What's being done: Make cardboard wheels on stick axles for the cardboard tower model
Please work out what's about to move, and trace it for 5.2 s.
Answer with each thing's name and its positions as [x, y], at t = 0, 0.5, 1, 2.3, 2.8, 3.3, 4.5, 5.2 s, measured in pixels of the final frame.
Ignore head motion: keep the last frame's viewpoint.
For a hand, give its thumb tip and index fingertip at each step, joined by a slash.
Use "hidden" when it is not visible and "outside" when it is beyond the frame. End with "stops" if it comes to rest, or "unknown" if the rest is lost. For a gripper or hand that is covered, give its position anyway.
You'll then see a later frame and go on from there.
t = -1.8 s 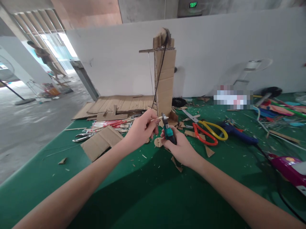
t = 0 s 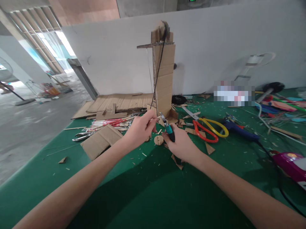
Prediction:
teal-handled cutting pliers: [168, 128] [170, 125] [169, 127] [180, 121] [181, 121] [177, 122] [175, 123] [180, 120]
short wooden stick: [157, 118] [157, 114] [158, 116] [166, 129] [165, 126] [164, 129] [169, 122] [167, 125]
left hand: [157, 120]/[155, 124] [156, 117]/[155, 120] [158, 119]/[155, 123] [165, 130]/[163, 132] [151, 117]/[149, 120] [162, 129]/[164, 127] [158, 141]/[160, 145] [163, 143]/[162, 133]
right hand: [163, 133]/[166, 134] [164, 133]/[166, 129] [164, 132]/[165, 127] [168, 127]/[171, 122] [169, 125]/[172, 123] [167, 129]/[169, 125] [172, 129]/[176, 118] [172, 127]/[167, 127]

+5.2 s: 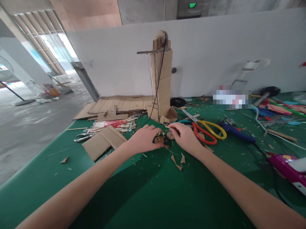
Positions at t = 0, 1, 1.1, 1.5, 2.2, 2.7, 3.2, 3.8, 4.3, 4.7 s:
round cardboard wheel: [159, 140] [158, 129] [159, 128] [161, 128] [163, 129] [163, 130] [163, 128] stops
left hand: [164, 144]/[162, 135] [160, 129]/[160, 126] [160, 128]/[160, 125] [161, 129]/[162, 123] [165, 130]/[168, 126] [163, 133]/[168, 127] [162, 131]/[167, 125] [164, 131]/[169, 126] [165, 129]/[168, 123] [167, 131]/[169, 124]
right hand: [172, 129]/[168, 129] [169, 131]/[165, 131] [171, 129]/[167, 129] [168, 131]/[165, 131] [169, 131]/[167, 131] [169, 132]/[167, 134] [167, 131]/[167, 136] [166, 128]/[167, 136] [169, 129]/[168, 128] [172, 128]/[167, 129]

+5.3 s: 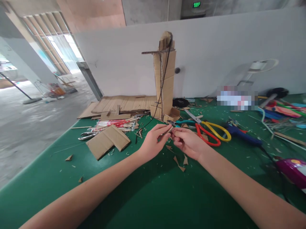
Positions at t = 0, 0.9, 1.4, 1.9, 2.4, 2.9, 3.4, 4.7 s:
short wooden stick: [171, 128] [159, 126] [159, 126] [158, 127] [161, 130] [166, 132] [167, 134] [157, 131]
round cardboard wheel: [169, 129] [158, 125] [159, 125] [159, 127] [162, 131] [165, 134] [167, 136] [155, 129]
red and yellow scissors: [206, 128] [200, 122] [202, 125] [209, 113] [206, 118] [198, 118] stops
blue hot glue gun: [240, 133] [240, 133] [240, 133] [240, 133] [240, 133] [240, 133] [228, 129] [187, 134]
left hand: [169, 134]/[174, 127] [159, 125]/[161, 125] [159, 124]/[161, 122] [159, 121]/[159, 126] [162, 125]/[162, 130] [166, 128]/[167, 132] [168, 131]/[170, 133] [155, 131]/[155, 129]
right hand: [169, 131]/[171, 133] [192, 138]/[198, 131] [200, 138]/[205, 127] [206, 126]/[209, 117] [200, 123]/[205, 117] [195, 124]/[193, 120] [229, 131]/[228, 125] [175, 139]/[177, 148]

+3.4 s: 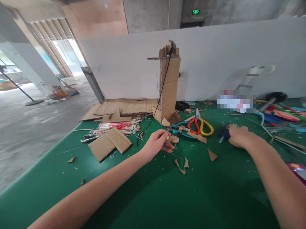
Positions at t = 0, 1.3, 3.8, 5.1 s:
short wooden stick: [168, 137] [158, 134] [159, 132] [161, 132]
round cardboard wheel: [168, 139] [156, 132] [158, 137] [159, 137]
blue hot glue gun: [228, 133] [188, 138] [184, 146] [184, 147]
left hand: [169, 134]/[170, 136] [157, 134]/[156, 132] [154, 132]/[156, 133] [158, 136]/[158, 135]
right hand: [229, 134]/[228, 128] [176, 142]/[178, 151] [176, 152]/[180, 156] [174, 151]/[184, 160]

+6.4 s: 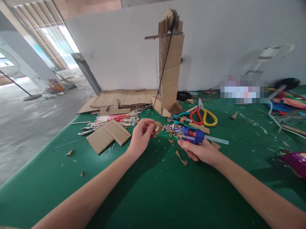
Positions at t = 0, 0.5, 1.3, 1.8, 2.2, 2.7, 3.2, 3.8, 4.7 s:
left hand: [155, 124]/[154, 122] [154, 125]/[154, 120] [155, 127]/[160, 124] [154, 125]/[158, 123] [155, 126]/[158, 123] [154, 125]/[154, 123] stops
right hand: [176, 141]/[185, 150] [175, 142]/[185, 152] [175, 145]/[190, 158] [175, 145]/[190, 157] [175, 145]/[188, 156] [175, 145]/[189, 156] [174, 147]/[189, 155] [175, 148]/[188, 153] [176, 144]/[190, 154]

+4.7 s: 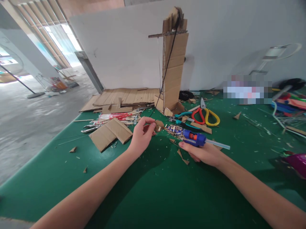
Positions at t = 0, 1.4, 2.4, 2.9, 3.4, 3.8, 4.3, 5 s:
short wooden stick: [160, 128] [157, 130] [162, 122] [163, 121] [162, 125] [163, 126] hidden hidden
left hand: [156, 124]/[155, 123] [155, 123]/[156, 121] [159, 124]/[158, 121] [159, 126]/[159, 124] [160, 125]/[158, 128] stops
right hand: [178, 143]/[192, 153] [178, 146]/[189, 154] [179, 142]/[183, 148] [181, 138]/[187, 148] stops

